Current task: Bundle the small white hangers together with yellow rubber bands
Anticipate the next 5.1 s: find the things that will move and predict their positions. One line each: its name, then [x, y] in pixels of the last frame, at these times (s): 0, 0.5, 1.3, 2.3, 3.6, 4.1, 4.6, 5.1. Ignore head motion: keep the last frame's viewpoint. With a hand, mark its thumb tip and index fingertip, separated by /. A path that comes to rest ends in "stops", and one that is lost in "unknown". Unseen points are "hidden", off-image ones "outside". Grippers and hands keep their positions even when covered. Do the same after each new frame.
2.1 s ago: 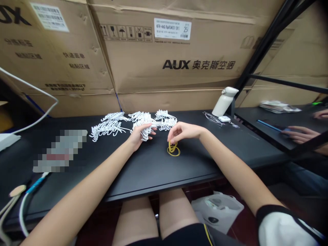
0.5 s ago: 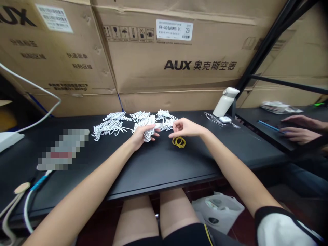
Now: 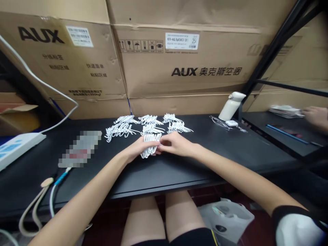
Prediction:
bunch of small white hangers: [150, 146] [119, 147] [122, 149] [119, 148] [112, 149] stops
right hand: [158, 149]/[160, 148] [125, 151]/[129, 152] [133, 149]/[133, 150] [134, 152]/[127, 145] [159, 133]/[160, 135] [162, 130]/[161, 132] [164, 123]/[164, 125] [160, 125]/[160, 126]

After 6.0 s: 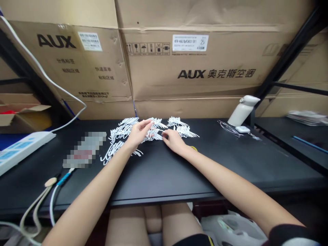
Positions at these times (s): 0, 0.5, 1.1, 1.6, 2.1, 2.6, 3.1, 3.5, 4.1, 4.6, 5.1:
small stack of white hangers: [151, 131] [155, 136] [155, 134] [157, 137] [159, 138] [160, 139] [160, 139] [160, 140] [159, 141] [158, 135] [152, 130]
left hand: [155, 123]/[155, 122] [160, 131]/[161, 127] [159, 129]/[160, 125] [162, 133]/[162, 127] [162, 132]/[162, 128] [164, 134]/[163, 129] [164, 133]/[162, 130] [164, 133]/[163, 129] [163, 133]/[162, 131] [159, 127]/[157, 124] [149, 120]/[147, 119]
right hand: [164, 138]/[162, 138] [166, 138]/[165, 139] [174, 134]/[173, 136] [176, 128]/[178, 130] [176, 133]/[177, 135] [172, 138]/[173, 141] [171, 139]/[172, 141] [170, 141]/[172, 142] [170, 142]/[171, 143] [173, 135]/[172, 138] [164, 153]/[161, 146]

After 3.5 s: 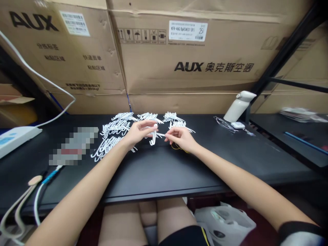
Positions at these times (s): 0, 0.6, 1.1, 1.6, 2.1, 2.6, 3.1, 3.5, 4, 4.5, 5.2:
small stack of white hangers: [154, 135] [154, 136] [153, 130] [146, 126] [146, 125] [146, 125] [151, 135] [155, 134] stops
left hand: [159, 128]/[158, 124] [158, 128]/[157, 127] [153, 122]/[152, 120] [143, 115]/[141, 114] [142, 114]/[141, 114] [144, 115]/[143, 114] [156, 127]/[154, 124] stops
right hand: [165, 136]/[167, 138] [165, 138]/[166, 139] [168, 131]/[167, 134] [159, 149]/[156, 142] [168, 138]/[167, 138] [172, 133]/[168, 129] [178, 123]/[179, 122] [169, 132]/[171, 130] stops

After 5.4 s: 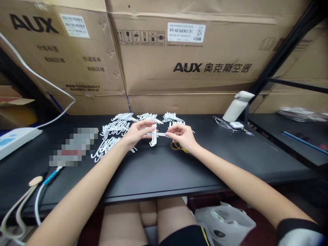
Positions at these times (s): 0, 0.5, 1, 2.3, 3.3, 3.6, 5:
small stack of white hangers: [154, 135] [155, 136] [154, 137] [154, 136] [138, 123] [139, 125] [156, 132]
left hand: [156, 128]/[155, 124] [157, 128]/[156, 125] [157, 129]/[156, 127] [159, 125]/[161, 130] [132, 110]/[138, 118] [133, 112]/[139, 119] [155, 123]/[157, 130]
right hand: [166, 134]/[169, 133] [165, 135]/[164, 136] [163, 138]/[163, 140] [163, 139]/[162, 142] [155, 132]/[155, 135] [166, 130]/[163, 133] [169, 128]/[169, 131]

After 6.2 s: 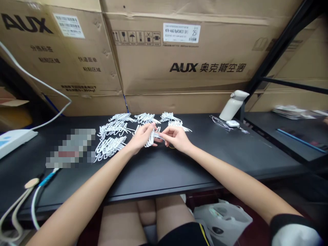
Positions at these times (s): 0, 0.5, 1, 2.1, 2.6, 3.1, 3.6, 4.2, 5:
small stack of white hangers: [151, 137] [148, 135] [140, 130] [144, 131] [147, 133] [151, 137] stops
left hand: [157, 123]/[157, 130] [152, 121]/[155, 125] [138, 114]/[145, 118] [144, 116]/[150, 121] [149, 119]/[152, 123] [156, 124]/[157, 125] [157, 125]/[158, 125] [156, 123]/[156, 127] [154, 122]/[156, 126]
right hand: [160, 135]/[162, 138] [166, 128]/[165, 131] [167, 136]/[164, 136] [177, 133]/[176, 130] [174, 125]/[175, 122] [169, 124]/[172, 122] [169, 125]/[171, 125] [165, 128]/[169, 128] [166, 126]/[171, 126]

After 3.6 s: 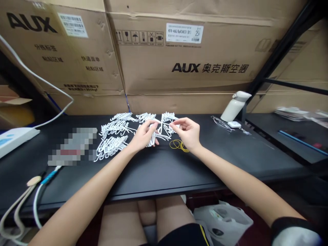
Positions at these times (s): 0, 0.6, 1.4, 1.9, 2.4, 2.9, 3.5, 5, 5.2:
small stack of white hangers: [153, 137] [154, 135] [153, 135] [153, 134] [154, 135] [154, 136] [154, 136] [140, 128] [142, 128]
left hand: [159, 125]/[160, 125] [157, 123]/[158, 127] [156, 121]/[157, 126] [157, 122]/[158, 125] [157, 122]/[158, 124] [156, 123]/[159, 126] [158, 124]/[158, 124] [135, 113]/[140, 117] [138, 113]/[142, 118]
right hand: [171, 125]/[173, 125] [167, 128]/[170, 128] [168, 126]/[173, 126] [165, 130]/[169, 129] [164, 132]/[168, 130] [165, 131]/[168, 128] [164, 133]/[167, 132] [167, 133]/[164, 131] [166, 134]/[164, 129]

